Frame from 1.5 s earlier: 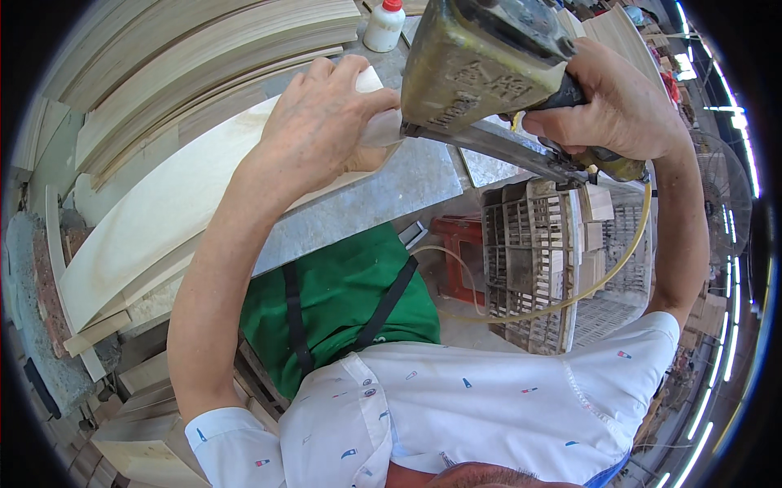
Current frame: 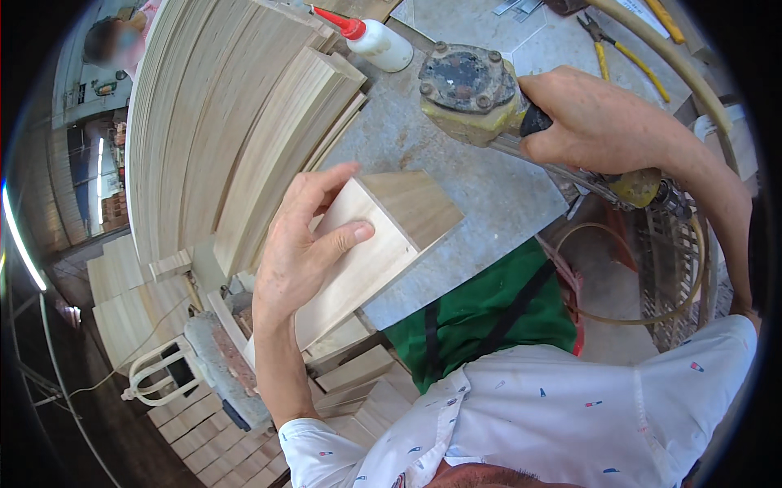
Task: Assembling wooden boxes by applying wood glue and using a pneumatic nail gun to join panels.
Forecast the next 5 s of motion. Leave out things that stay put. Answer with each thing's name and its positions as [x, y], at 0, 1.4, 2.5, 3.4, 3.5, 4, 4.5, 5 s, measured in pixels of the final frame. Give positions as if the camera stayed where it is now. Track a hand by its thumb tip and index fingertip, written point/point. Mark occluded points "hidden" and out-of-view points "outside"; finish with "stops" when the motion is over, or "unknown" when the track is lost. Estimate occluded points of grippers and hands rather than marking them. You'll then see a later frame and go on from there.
pneumatic nail gun: [501, 110] [487, 117] [266, 136] [289, 123] [287, 126] [340, 141] [340, 144] [491, 54]
long wooden box frame: [348, 262] [340, 262] [354, 264] [359, 263] [360, 263] [358, 261] [359, 260] [334, 269]
left hand: [372, 231]/[355, 170] [349, 213]/[358, 194] [372, 200]/[373, 199] [376, 195]/[375, 196] [375, 195]/[374, 196] [381, 192]/[379, 198] [379, 190]/[379, 193] [348, 253]/[311, 213]
right hand: [539, 139]/[546, 117] [530, 140]/[541, 132] [347, 113]/[373, 56] [365, 105]/[372, 56] [365, 111]/[370, 62] [427, 124]/[381, 58] [440, 140]/[397, 76] [511, 66]/[511, 33]

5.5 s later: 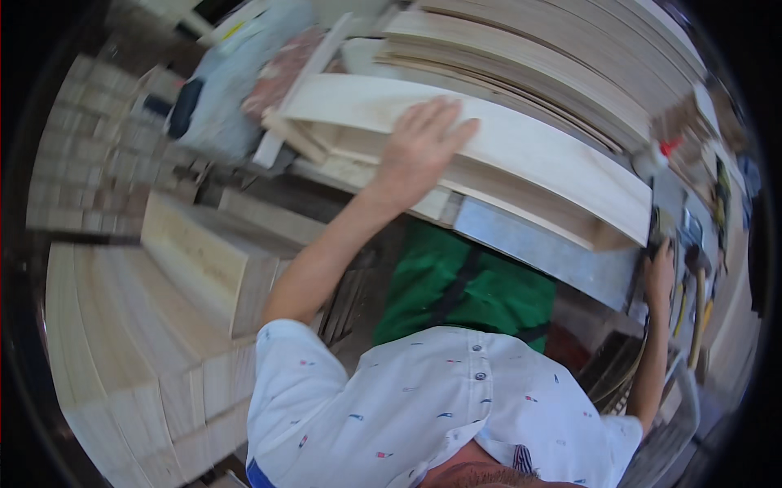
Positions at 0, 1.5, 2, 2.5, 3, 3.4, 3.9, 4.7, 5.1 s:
long wooden box frame: [470, 159] [498, 204] [499, 202] [491, 177] stops
white glue bottle with red nozzle: [651, 160] [639, 154] [658, 155] [512, 204] [449, 165] [398, 105] [375, 113] [382, 95] [394, 69]
left hand: [443, 147]/[470, 119] [442, 226]/[446, 212] [446, 225]/[449, 214] [519, 241]/[499, 178] [457, 197]/[429, 153] [438, 209]/[429, 189] [441, 211]/[433, 197] stops
right hand: [651, 257]/[667, 235] [637, 161]/[648, 145] [653, 157]/[654, 151] [531, 231]/[542, 160] [491, 176]/[470, 155] [403, 112]/[405, 88] [370, 123]/[379, 94] [379, 99]/[382, 80] [387, 71]/[394, 56]

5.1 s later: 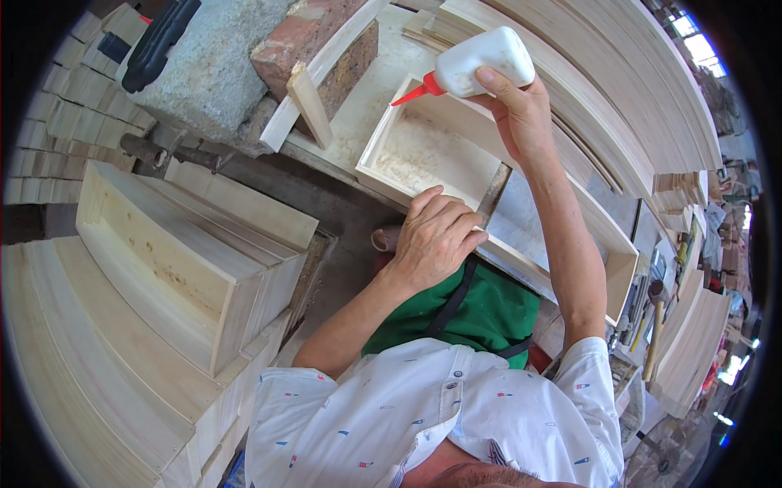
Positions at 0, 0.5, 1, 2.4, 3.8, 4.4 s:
white glue bottle with red nozzle: [478, 65] [490, 42] [507, 53] [620, 164] [670, 274] [669, 292]
left hand: [482, 238]/[478, 222] [481, 237]/[475, 224] [478, 236]/[474, 222] [469, 229]/[466, 216] [453, 221]/[451, 208] [452, 218]/[450, 207]
right hand: [483, 69]/[483, 49] [488, 44]/[493, 30] [505, 55]/[511, 42] [619, 173]/[626, 153] [670, 278]/[677, 270] [671, 295]/[675, 287]

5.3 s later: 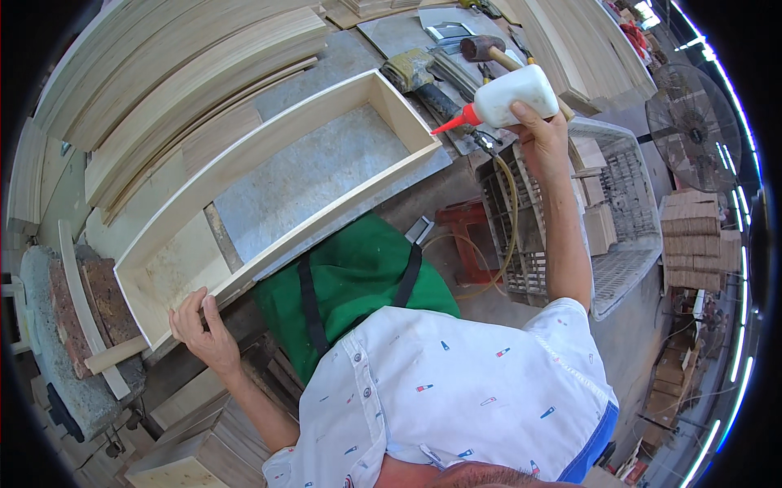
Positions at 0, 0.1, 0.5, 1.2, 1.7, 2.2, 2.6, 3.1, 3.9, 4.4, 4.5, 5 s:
white glue bottle with red nozzle: [510, 98] [516, 106] [517, 97] [120, 308] [123, 302] [144, 282] [194, 239] [310, 172] [501, 125] [553, 108] [557, 98] [363, 31]
left hand: [208, 298]/[203, 293] [209, 298]/[203, 291] [190, 329]/[175, 324] [192, 325]/[159, 343] [194, 325]/[162, 339] [191, 327]/[161, 338] [191, 327]/[167, 335] [187, 332]/[164, 337] [180, 341]/[162, 346] [178, 340]/[160, 344] [179, 341]/[162, 345] [187, 358]/[169, 357]
right hand: [517, 104]/[515, 83] [522, 112]/[521, 92] [535, 101]/[524, 74] [128, 323]/[117, 276] [132, 314]/[121, 267] [156, 298]/[141, 239] [207, 256]/[193, 195] [316, 197]/[315, 128] [503, 138]/[512, 104] [571, 112]/[558, 91] [584, 98]/[560, 81] [379, 35]/[376, 16]

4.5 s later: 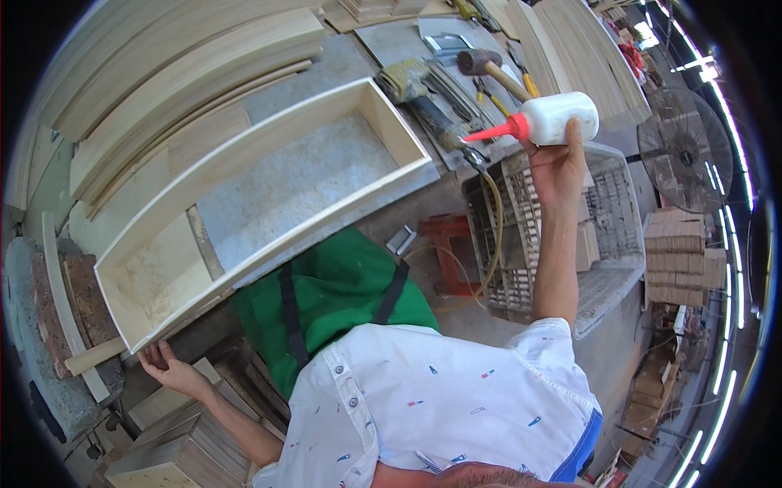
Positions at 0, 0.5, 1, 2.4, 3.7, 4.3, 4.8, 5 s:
white glue bottle with red nozzle: [552, 120] [361, 37] [353, 38] stops
thin pinkish plywood panel: hidden hidden hidden outside [244, 202] [247, 201] [242, 189] [242, 185]
left hand: [158, 344]/[141, 347] [166, 362]/[148, 360] [158, 384]/[146, 375] unknown
right hand: [580, 122]/[557, 102] [376, 42]/[375, 22] [347, 36]/[344, 30] outside [422, 149]/[417, 143] [419, 148]/[412, 141] [411, 150]/[404, 144] [416, 147]/[405, 142]

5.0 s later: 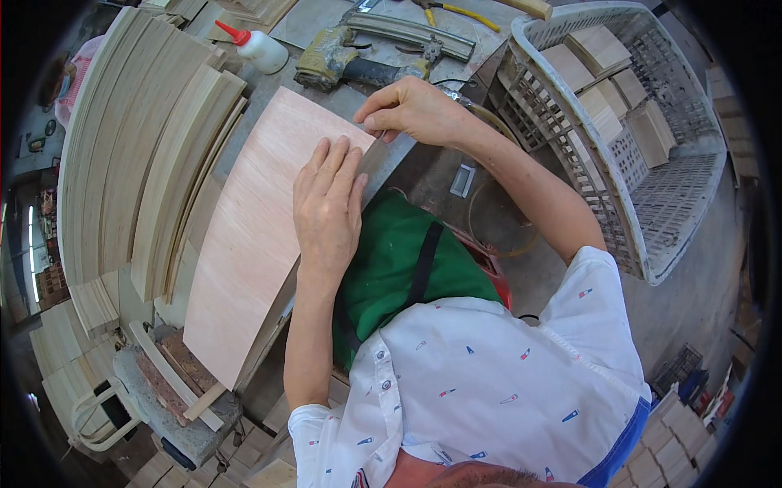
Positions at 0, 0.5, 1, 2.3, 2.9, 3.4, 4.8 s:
pneumatic nail gun: [354, 65] [354, 65] [354, 65] [354, 65] [344, 58] [383, 14] [409, 110]
left hand: [358, 176]/[355, 150] [353, 173]/[356, 151] [219, 343]/[199, 343] [284, 254]/[263, 234] [346, 184]/[338, 159] stops
right hand: [365, 124]/[358, 122] [368, 132]/[373, 137] [370, 133]/[382, 129] [376, 133]/[393, 131] [360, 66]/[367, 41] [375, 29]/[400, 22] [430, 124]/[461, 113]

